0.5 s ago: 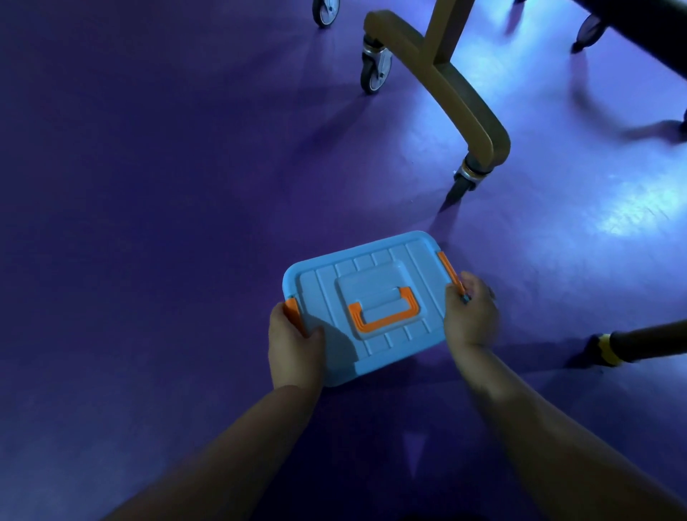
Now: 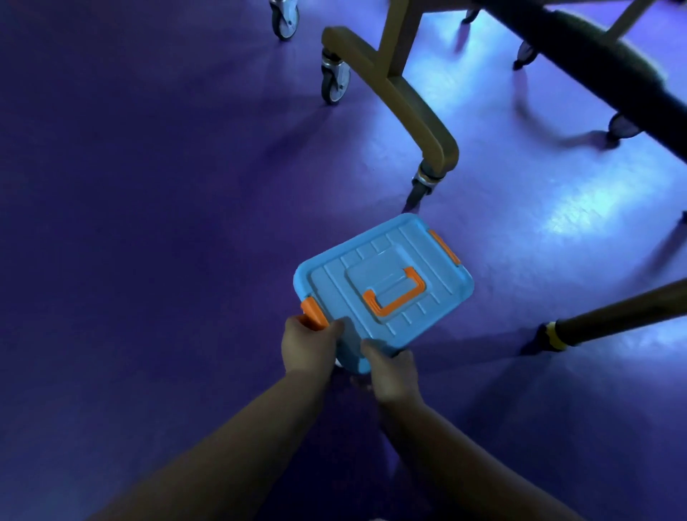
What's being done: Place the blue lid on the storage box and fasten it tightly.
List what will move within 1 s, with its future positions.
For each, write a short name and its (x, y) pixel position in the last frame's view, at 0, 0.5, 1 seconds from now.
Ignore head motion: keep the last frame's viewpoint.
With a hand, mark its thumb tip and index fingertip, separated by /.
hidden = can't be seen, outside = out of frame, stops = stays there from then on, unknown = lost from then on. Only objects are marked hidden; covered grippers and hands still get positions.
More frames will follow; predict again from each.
storage box with blue lid and orange handle: (383, 291) (489, 263) (488, 253)
left hand: (340, 320)/(324, 320) (358, 294)/(363, 294) (353, 281)/(361, 279)
right hand: (357, 343)/(361, 342) (471, 295)/(471, 297) (485, 285)/(493, 303)

